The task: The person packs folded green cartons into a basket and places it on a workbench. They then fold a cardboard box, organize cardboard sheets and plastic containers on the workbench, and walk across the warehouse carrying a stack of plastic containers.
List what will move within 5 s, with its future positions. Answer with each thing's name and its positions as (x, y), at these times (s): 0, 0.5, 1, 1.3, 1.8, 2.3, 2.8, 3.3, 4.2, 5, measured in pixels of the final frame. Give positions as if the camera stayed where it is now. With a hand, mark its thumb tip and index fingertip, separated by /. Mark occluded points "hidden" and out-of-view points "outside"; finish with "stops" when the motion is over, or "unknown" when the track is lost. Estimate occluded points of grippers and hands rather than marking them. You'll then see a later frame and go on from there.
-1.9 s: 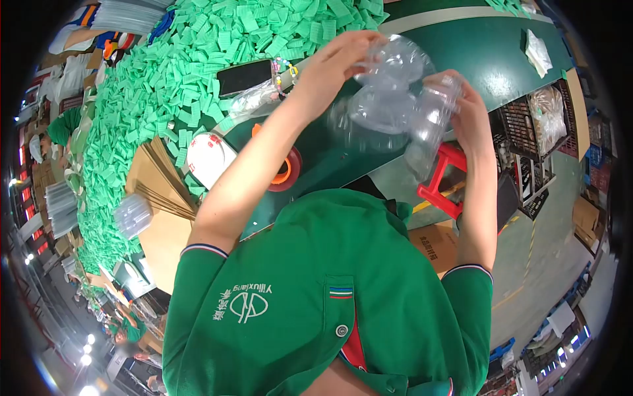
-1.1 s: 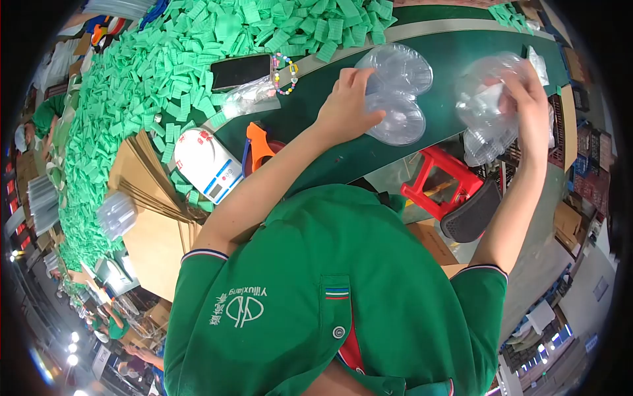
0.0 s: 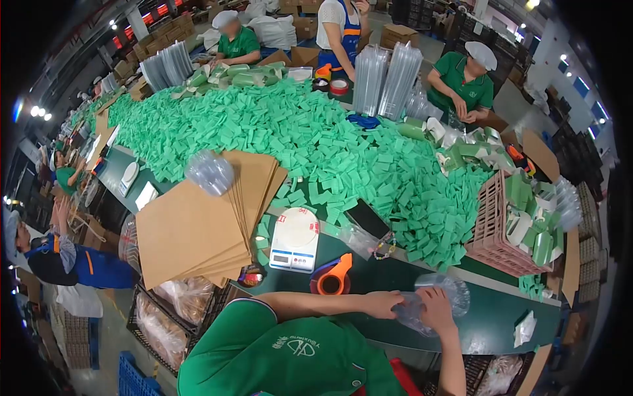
tall stack of clear plastic clamshell containers: (210, 172) (210, 172) (210, 172) (210, 172) (211, 172) (220, 167) (349, 212) (335, 331) (463, 369) (461, 317)
left hand: (394, 316)/(402, 305) (377, 292)/(387, 281) (183, 187)/(165, 197) (197, 185)/(199, 198) (210, 179)/(213, 186) (217, 189)/(219, 182) (309, 207)/(314, 200) (326, 301)/(351, 294) (433, 365)/(443, 348) (442, 326)/(445, 308)
right hand: (423, 306)/(420, 295) (428, 308)/(432, 293) (426, 307)/(430, 296) (427, 305)/(430, 296) (426, 304)/(429, 295) (426, 304)/(429, 295) (429, 303)/(432, 292) (366, 337)/(367, 319) (466, 377)/(465, 371) (462, 328)/(465, 319)

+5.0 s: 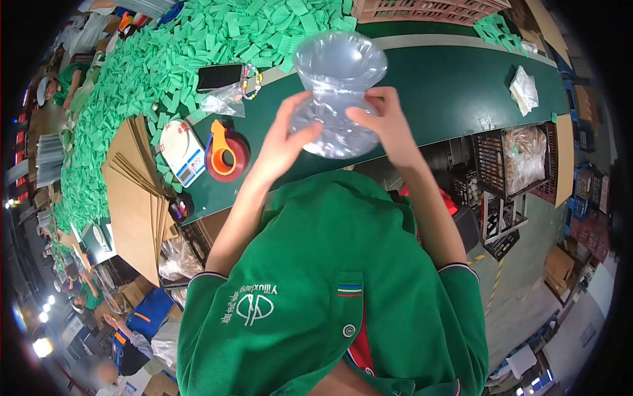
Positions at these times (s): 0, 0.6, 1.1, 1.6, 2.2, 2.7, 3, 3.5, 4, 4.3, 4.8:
tall stack of clear plastic clamshell containers: (338, 95) (334, 134) (319, 99) (300, 122) (297, 155) (326, 180) (336, 195) (319, 314) (289, 332) (283, 325) (281, 344)
left hand: (316, 125)/(312, 97) (313, 152)/(314, 103) (295, 131)/(276, 110) (296, 126)/(284, 107) (293, 181)/(280, 155) (306, 225)/(293, 200) (319, 238)/(308, 207) (307, 354)/(295, 338) (349, 329)/(347, 328) (387, 300)/(387, 298) (354, 325)/(353, 323)
right hand: (351, 110)/(369, 93) (357, 96)/(338, 89) (339, 57)/(322, 37) (306, 72)/(304, 73) (289, 135)/(293, 135) (302, 133)/(309, 133) (301, 146)/(311, 149) (295, 260)/(304, 259) (280, 325)/(288, 323) (277, 324)/(284, 323) (265, 337)/(273, 336)

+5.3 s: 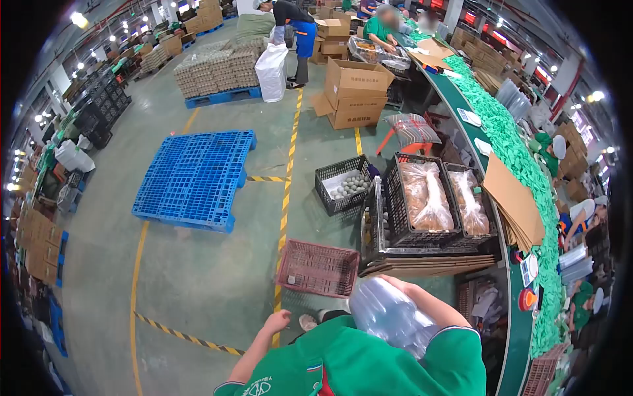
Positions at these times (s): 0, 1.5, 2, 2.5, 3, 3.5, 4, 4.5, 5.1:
tall stack of clear plastic clamshell containers: (393, 316) (254, 326) (255, 326) (320, 355) (343, 345) (365, 334) (351, 262) (302, 168) (271, 118)
left hand: (286, 318)/(288, 313) (179, 259)/(185, 255) (183, 269)/(188, 266) (251, 256)/(258, 254) (270, 262)/(275, 263) (276, 254)/(281, 254) (239, 269)/(242, 269) (240, 206)/(244, 206) (216, 181)/(217, 183)
right hand: (374, 279)/(365, 286) (259, 280)/(256, 283) (267, 281)/(265, 286) (344, 318)/(336, 318) unknown

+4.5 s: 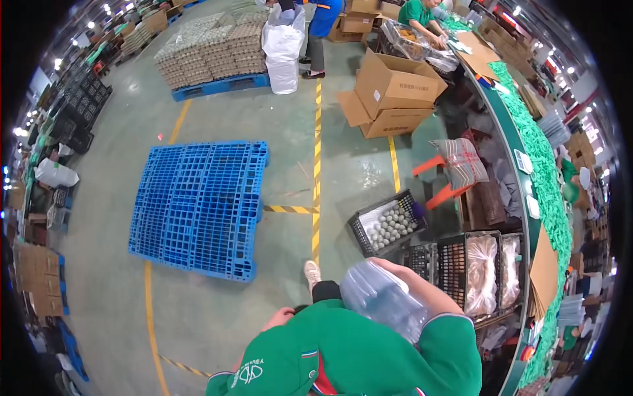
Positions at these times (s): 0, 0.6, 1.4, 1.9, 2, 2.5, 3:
tall stack of clear plastic clamshell containers: (384, 300) (332, 205) (290, 108) (239, 57) (236, 59) (196, 41) (169, 58)
left hand: (291, 317)/(293, 311) (240, 260)/(241, 258) (205, 164)/(208, 167) (183, 127)/(185, 129) (168, 109)/(171, 111) (170, 83)/(172, 84) (130, 125)/(130, 129)
right hand: (368, 262)/(359, 271) (316, 166)/(308, 177) (272, 93)/(270, 103) (233, 52)/(232, 60) (230, 54)/(229, 61) (190, 41)/(188, 45) (161, 59)/(161, 62)

